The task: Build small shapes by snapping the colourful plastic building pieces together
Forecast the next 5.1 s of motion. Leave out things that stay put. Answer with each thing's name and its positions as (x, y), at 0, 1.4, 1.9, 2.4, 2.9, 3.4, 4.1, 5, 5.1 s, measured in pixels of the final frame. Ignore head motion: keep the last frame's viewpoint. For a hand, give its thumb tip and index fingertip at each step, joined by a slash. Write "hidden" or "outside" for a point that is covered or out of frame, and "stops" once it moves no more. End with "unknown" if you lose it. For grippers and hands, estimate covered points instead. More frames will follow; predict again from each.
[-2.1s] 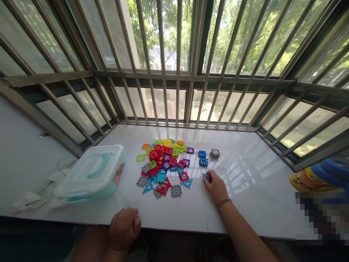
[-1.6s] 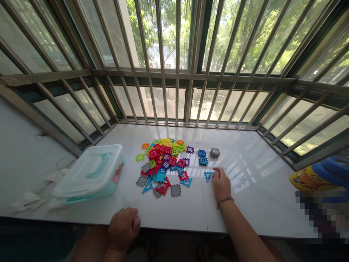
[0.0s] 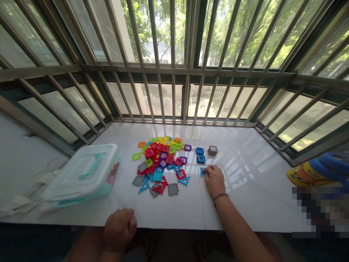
light blue triangle piece: (184, 181) (184, 181) (184, 184) (189, 188) (191, 188) (191, 187) (190, 186) (202, 170) (202, 170)
right hand: (208, 173)/(204, 172) (199, 176)/(195, 175) (187, 187)/(188, 186) (190, 180)/(188, 180) (200, 190)/(193, 182) (196, 185)/(195, 178) (188, 191)/(194, 181) (199, 173)/(206, 166) (200, 173)/(206, 166)

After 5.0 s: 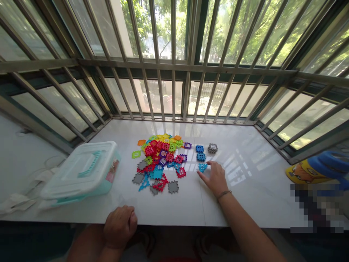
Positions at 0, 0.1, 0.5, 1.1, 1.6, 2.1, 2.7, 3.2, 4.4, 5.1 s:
left hand: (133, 211)/(134, 213) (133, 211)/(134, 213) (133, 211)/(134, 213) (133, 211)/(134, 214) (133, 211)/(134, 214) (133, 211)/(134, 213) (133, 211)/(134, 213) (133, 211)/(134, 214) (144, 185)/(137, 172) (143, 167)/(142, 164)

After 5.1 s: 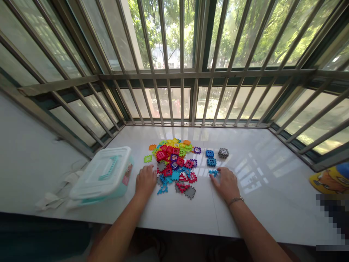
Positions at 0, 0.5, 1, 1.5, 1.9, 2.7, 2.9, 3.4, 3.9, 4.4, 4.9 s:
light blue triangle piece: (186, 171) (186, 171) (186, 171) (188, 171) (192, 172) (209, 193) (210, 193) (213, 177) (214, 174) stops
left hand: (155, 171)/(154, 168) (150, 166)/(149, 170) stops
right hand: (213, 174)/(217, 171) (214, 174)/(216, 172) (190, 174)/(192, 169) (191, 173)/(192, 172) (194, 173)/(195, 175) (208, 198)/(215, 184) (208, 200)/(215, 187) (211, 184)/(217, 173) (212, 177)/(219, 168) stops

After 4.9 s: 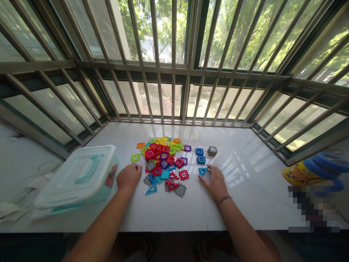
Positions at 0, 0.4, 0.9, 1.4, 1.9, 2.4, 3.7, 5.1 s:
light blue triangle piece: (152, 189) (152, 189) (152, 189) (152, 189) (152, 190) (156, 193) (183, 191) (195, 193)
right hand: (200, 175)/(207, 166) (200, 175)/(206, 166) (200, 175)/(207, 165) (194, 178)/(202, 167) (152, 206)/(147, 192) (149, 208)/(150, 205) (188, 197)/(188, 196) (197, 201)/(201, 185)

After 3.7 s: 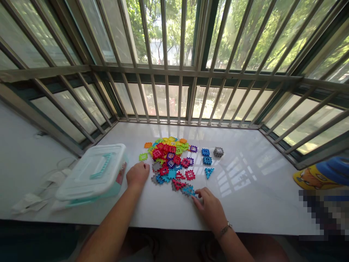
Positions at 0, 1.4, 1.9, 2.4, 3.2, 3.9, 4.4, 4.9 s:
light blue triangle piece: (189, 191) (201, 193) (204, 188) (209, 171) stops
right hand: (194, 197)/(195, 195) (203, 200)/(207, 185) (205, 195)/(209, 181) (211, 175)/(219, 164) (209, 176)/(215, 166) stops

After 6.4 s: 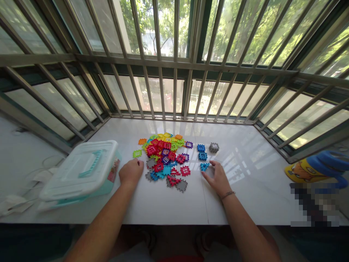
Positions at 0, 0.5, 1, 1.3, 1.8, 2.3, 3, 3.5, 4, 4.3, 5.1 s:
turquoise square piece: (167, 170) (167, 170) (167, 170) (167, 170) (167, 170) (167, 170) (167, 170) (167, 170) (167, 170) (167, 171) (175, 168)
right hand: (203, 172)/(209, 161) (203, 172)/(209, 161) (203, 172)/(209, 162) (203, 171)/(209, 162) (203, 171)/(209, 162) (204, 171)/(210, 162) (179, 188)/(179, 179) (170, 185)/(171, 172) (165, 186)/(165, 173) (164, 188)/(164, 180) (180, 171)/(178, 169)

